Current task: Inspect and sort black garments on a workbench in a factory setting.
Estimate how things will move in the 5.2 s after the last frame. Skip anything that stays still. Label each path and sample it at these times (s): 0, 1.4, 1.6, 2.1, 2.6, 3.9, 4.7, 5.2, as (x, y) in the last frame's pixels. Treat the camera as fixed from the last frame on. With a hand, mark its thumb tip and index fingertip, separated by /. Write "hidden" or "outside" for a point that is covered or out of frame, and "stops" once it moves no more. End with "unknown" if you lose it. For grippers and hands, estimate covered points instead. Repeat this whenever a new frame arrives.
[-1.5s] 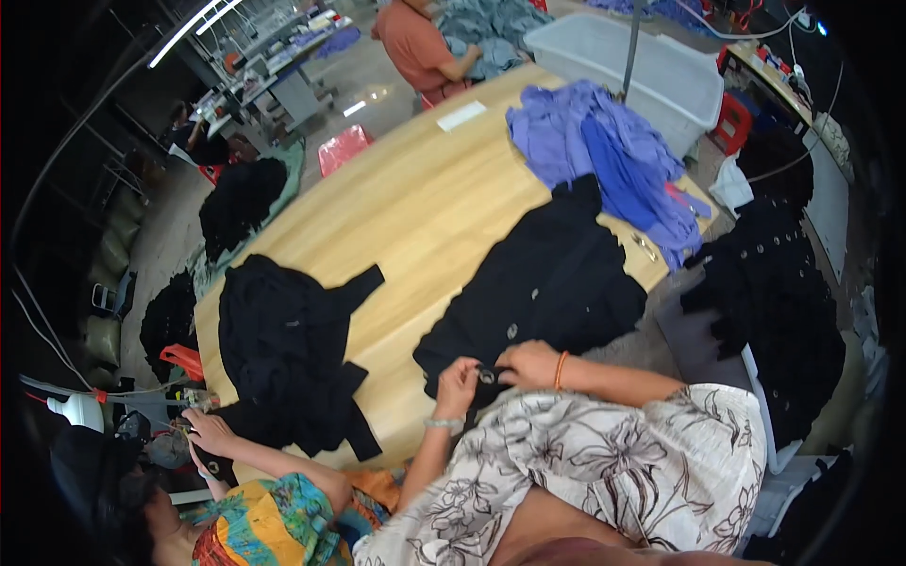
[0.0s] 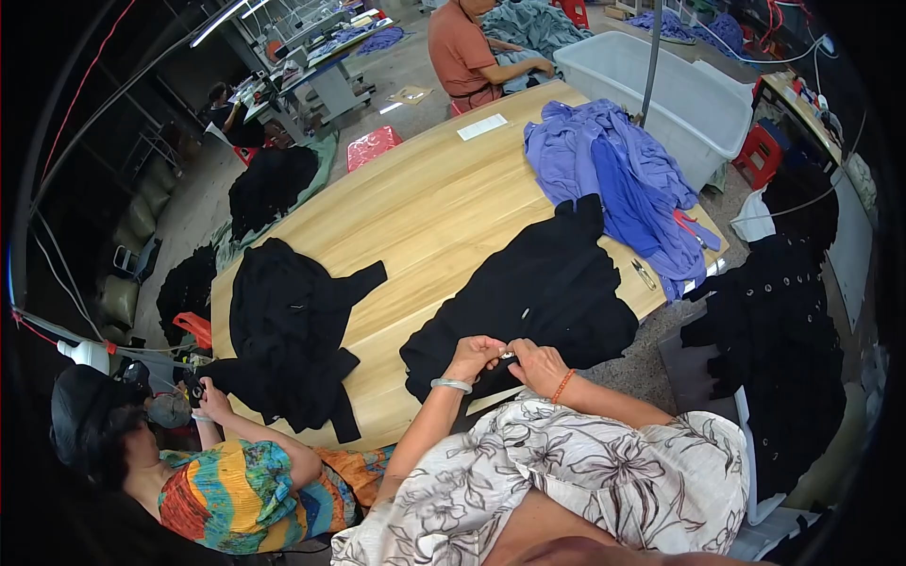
black cardigan with large buttons: (521, 308) (529, 307) (534, 302) (534, 303) (530, 299) (540, 296) (536, 294) (534, 291)
left hand: (503, 348)/(504, 348) (495, 364)/(489, 361) (510, 339)/(510, 323) (537, 334)/(540, 332) (538, 345)/(539, 339) (549, 323)/(548, 310) (571, 321)/(568, 317) (563, 326)/(565, 316)
right hand: (513, 366)/(513, 350) (542, 355)/(546, 352) (549, 347)/(551, 348) (552, 349)/(548, 341) (545, 351)/(550, 339) (582, 332)/(583, 330) (579, 334)/(579, 313) (583, 323)/(575, 316)

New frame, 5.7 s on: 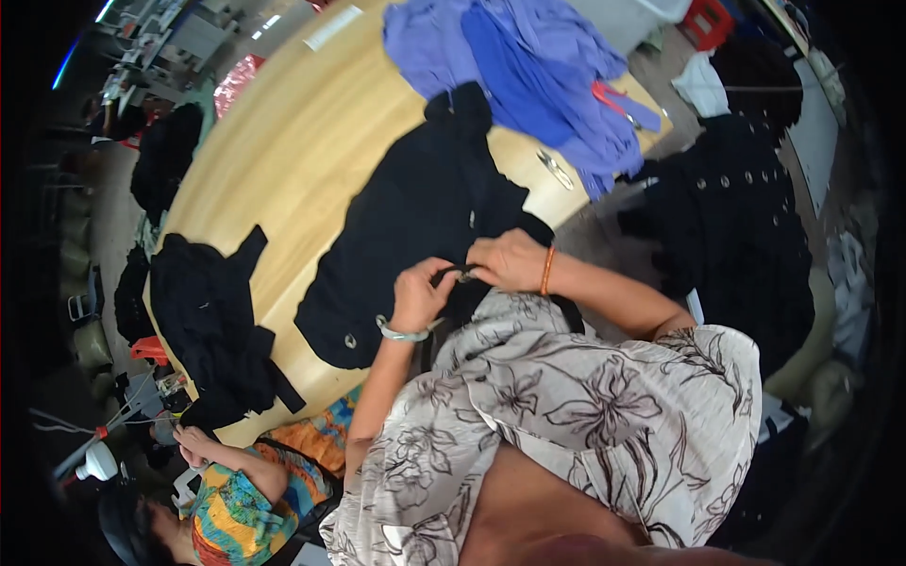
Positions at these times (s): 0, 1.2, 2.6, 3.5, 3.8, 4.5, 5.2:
black cardigan with large buttons: (418, 229) (374, 275) (363, 288) (416, 238) (392, 252) (368, 283) (362, 301)
left hand: (452, 272)/(448, 268) (511, 209)/(512, 210) (499, 227)/(503, 216) (494, 234)/(492, 224) (536, 217)/(525, 208) (537, 200)/(533, 198) (527, 223)/(519, 211)
right hand: (478, 273)/(480, 263) (532, 216)/(524, 210) (533, 207)/(516, 205) (544, 236)/(541, 226) (545, 229)/(545, 225) (548, 212)/(536, 189) (537, 210)/(524, 195)

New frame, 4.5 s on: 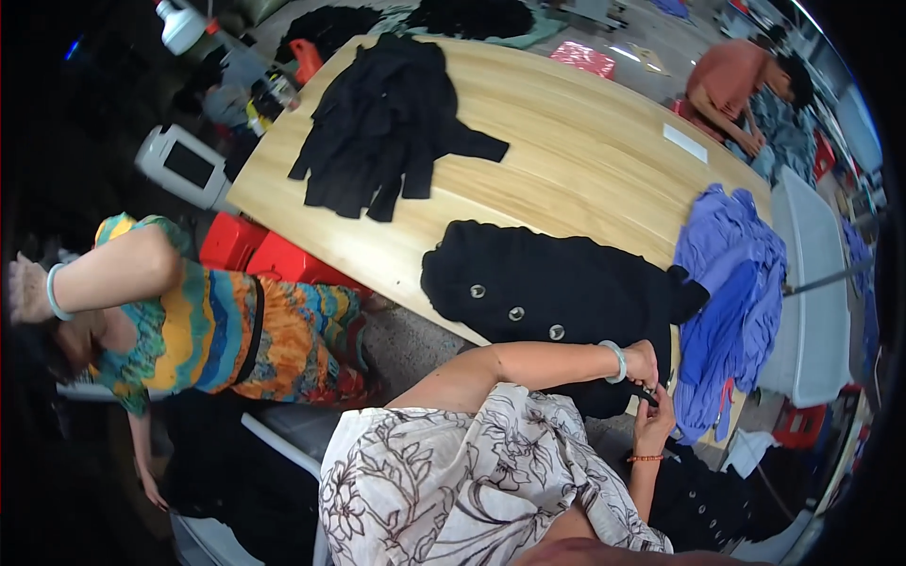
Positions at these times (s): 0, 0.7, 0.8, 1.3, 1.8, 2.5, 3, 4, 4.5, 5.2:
black cardigan with large buttons: (552, 294) (543, 299) (543, 301) (552, 300) (546, 299) (581, 306) (681, 356) (670, 559) (697, 472) (697, 472)
black cardigan with large buttons: hidden hidden hidden hidden hidden hidden hidden (574, 328) (574, 328) (534, 312)
left hand: (648, 389)/(648, 385) (635, 393)/(639, 382) (637, 390)/(640, 383) (636, 385)/(640, 385) (638, 387)/(637, 378) (481, 322)/(484, 292) (595, 360)/(601, 361) (651, 412)/(677, 415) (514, 301)/(530, 281) (465, 320)/(477, 307)
right hand: (645, 402)/(658, 385) (649, 396)/(655, 380) (649, 399)/(654, 385) (651, 410)/(650, 395) (641, 394)/(645, 400) (660, 387)/(665, 391) (593, 348)/(644, 297) outside (650, 412)/(670, 402) (563, 344)/(570, 301)

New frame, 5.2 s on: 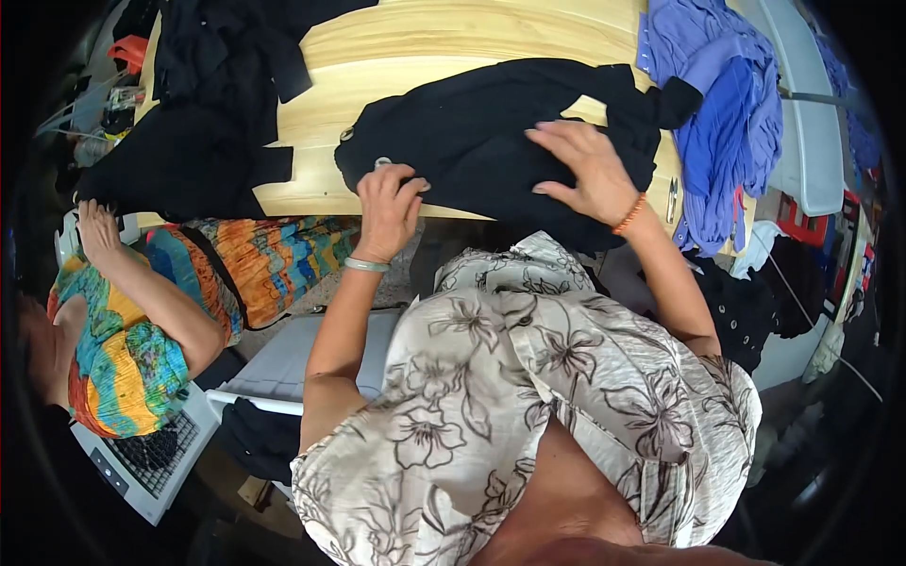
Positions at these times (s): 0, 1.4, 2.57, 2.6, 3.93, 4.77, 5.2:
left hand: (417, 198)/(423, 180) (383, 113)/(375, 93) (388, 163)/(385, 153) (393, 168)/(391, 156) (420, 91)/(401, 105) (412, 108)/(401, 104) (405, 99)/(398, 99)
right hand: (546, 188)/(536, 135) (623, 119)/(624, 87) (489, 170)/(475, 108) (473, 177)/(455, 114) (621, 104)/(629, 111) (602, 105)/(624, 103) (604, 99)/(625, 101)

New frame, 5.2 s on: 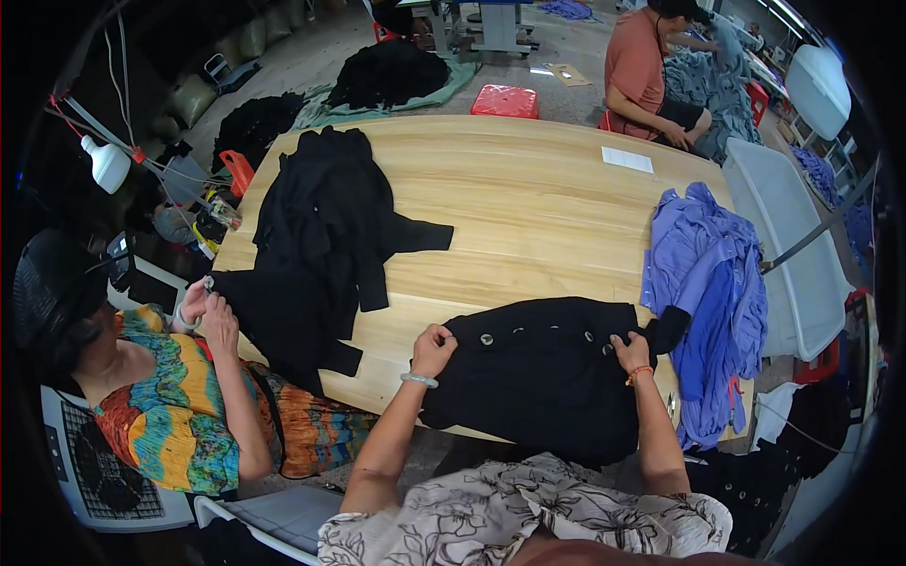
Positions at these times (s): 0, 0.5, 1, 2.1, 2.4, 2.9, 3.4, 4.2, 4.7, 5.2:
black cardigan with large buttons: (535, 375) (550, 394) (545, 393) (536, 389) (537, 392) (532, 394) (528, 391) (534, 390) (538, 388) (543, 389)
left hand: (455, 338)/(449, 337) (449, 389)/(445, 390) (457, 417)/(454, 408) (469, 394)/(474, 384) (477, 392)/(473, 389) (486, 401)/(483, 402) (474, 418)/(482, 402) (457, 400)/(459, 397) (478, 422)/(487, 414) (514, 400)/(515, 397)
right hand: (612, 337)/(630, 334) (683, 376)/(678, 379) (690, 380)/(689, 377) (479, 426)/(481, 416) (480, 421)/(481, 413) (488, 417)/(486, 394) (488, 416)/(488, 399) (508, 424)/(512, 420) (492, 433)/(493, 423) (507, 422)/(509, 410)

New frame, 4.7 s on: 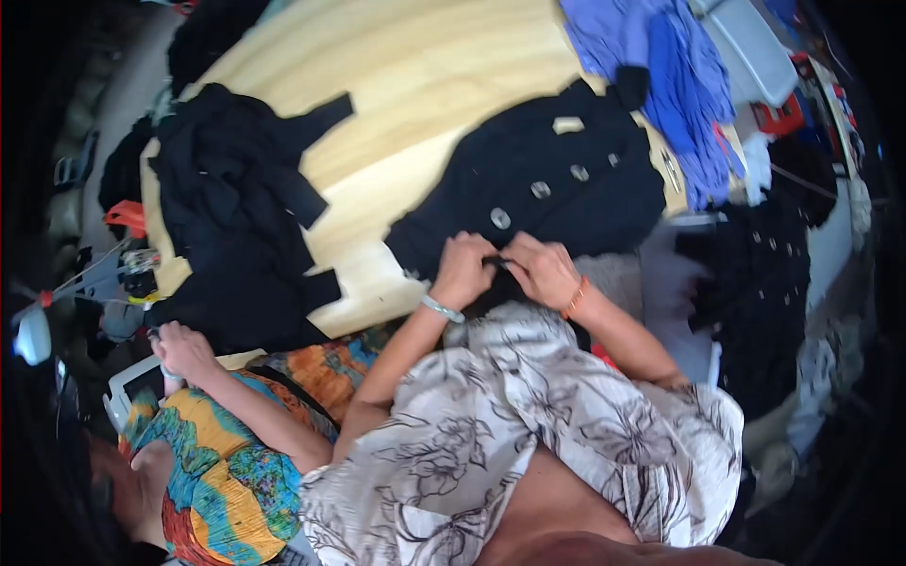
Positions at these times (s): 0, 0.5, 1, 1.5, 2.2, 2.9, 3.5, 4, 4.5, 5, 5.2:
black cardigan with large buttons: (531, 195) (535, 194) (531, 189) (529, 190) (537, 198) (544, 194) (534, 193) (536, 187) (543, 188) (543, 186) (546, 181)
left hand: (490, 264)/(494, 251) (512, 222)/(511, 219) (512, 245)/(514, 230) (501, 238)/(507, 228) (504, 223)/(503, 216) (538, 211)/(536, 203) (553, 229)/(554, 221) (537, 231)/(544, 224) (539, 239)/(527, 232) (571, 192)/(571, 182) (575, 198)/(575, 194)
right hand: (512, 265)/(506, 254) (520, 247)/(514, 234) (521, 246)/(521, 224) (532, 241)/(519, 230) (560, 233)/(558, 229) (556, 234)/(556, 224) (561, 240)/(561, 217) (571, 234)/(558, 223) (572, 240)/(570, 230) (593, 219)/(594, 210) (597, 219)/(597, 211)

